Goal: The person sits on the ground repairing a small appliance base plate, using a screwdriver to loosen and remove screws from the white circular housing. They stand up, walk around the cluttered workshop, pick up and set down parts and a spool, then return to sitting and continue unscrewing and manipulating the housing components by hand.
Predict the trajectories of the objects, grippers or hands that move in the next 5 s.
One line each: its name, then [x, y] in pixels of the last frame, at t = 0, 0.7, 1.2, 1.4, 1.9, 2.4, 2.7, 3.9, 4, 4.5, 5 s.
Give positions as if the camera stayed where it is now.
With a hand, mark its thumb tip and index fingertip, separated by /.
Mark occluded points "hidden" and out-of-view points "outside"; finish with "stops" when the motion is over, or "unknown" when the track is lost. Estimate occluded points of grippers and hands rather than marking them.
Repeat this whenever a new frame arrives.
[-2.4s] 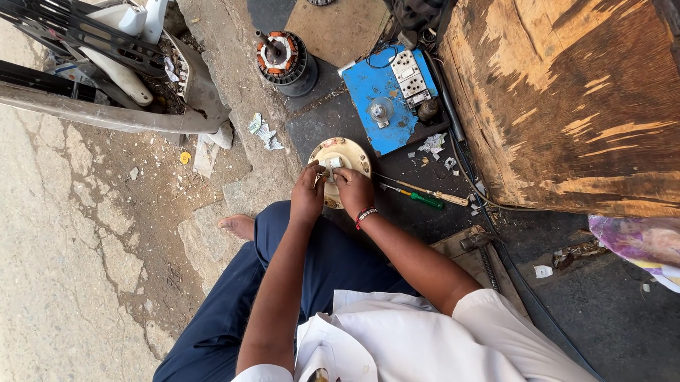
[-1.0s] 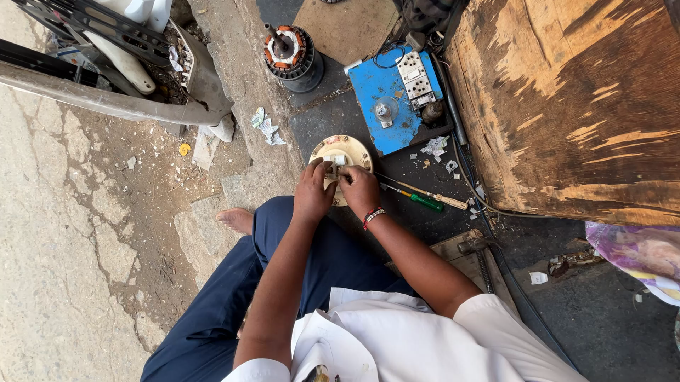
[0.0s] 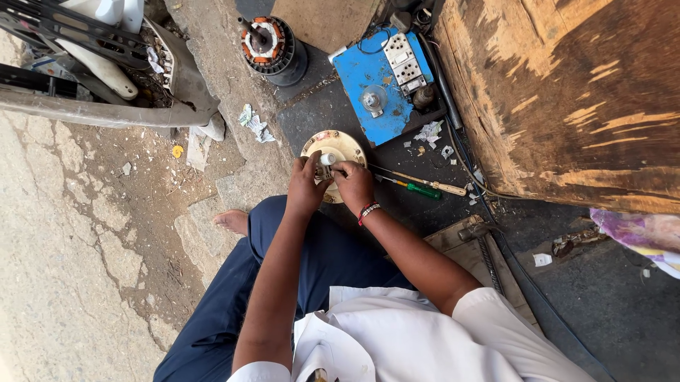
left hand: [330, 182]/[318, 151] [331, 181]/[319, 150] [332, 181]/[321, 147] [332, 180]/[320, 148] [329, 179]/[320, 155] [333, 181]/[321, 153] [333, 180]/[319, 150] [332, 182]/[323, 161] [331, 181]/[322, 164] [324, 175]/[323, 168] [327, 175]/[326, 169]

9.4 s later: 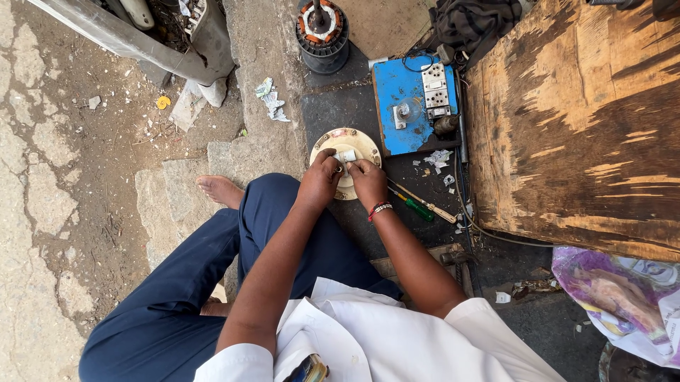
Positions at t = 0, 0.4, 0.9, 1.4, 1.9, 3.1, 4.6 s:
right hand: [348, 164]/[349, 168] [350, 167]/[348, 167] [351, 170]/[348, 168] [350, 168]/[348, 166] [350, 170]/[348, 164] [416, 211]/[420, 200] [348, 166]/[344, 167]

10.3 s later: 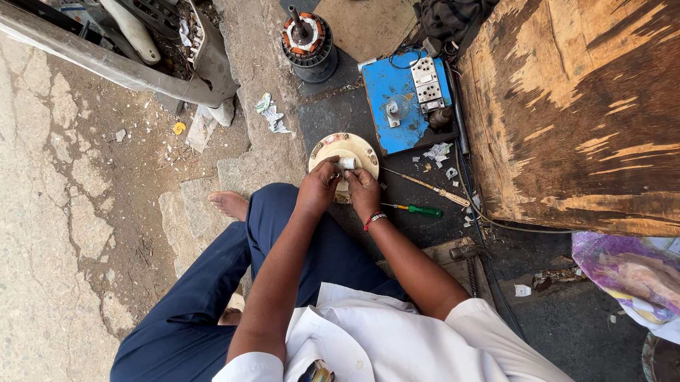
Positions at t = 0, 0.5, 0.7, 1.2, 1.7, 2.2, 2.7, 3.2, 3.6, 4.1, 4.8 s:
green-handled screwdriver: [418, 210] [418, 210] [418, 210] [418, 210] [416, 208] [420, 205] [394, 186] [392, 185] stops
right hand: [346, 171]/[344, 174] [348, 172]/[344, 172] [347, 172]/[344, 172] [345, 170]/[342, 172] [407, 210]/[411, 197] [414, 208]/[420, 197] [390, 190]/[389, 177] [388, 188]/[388, 177] [388, 188]/[386, 176] [385, 187]/[386, 174] [382, 186]/[385, 174]

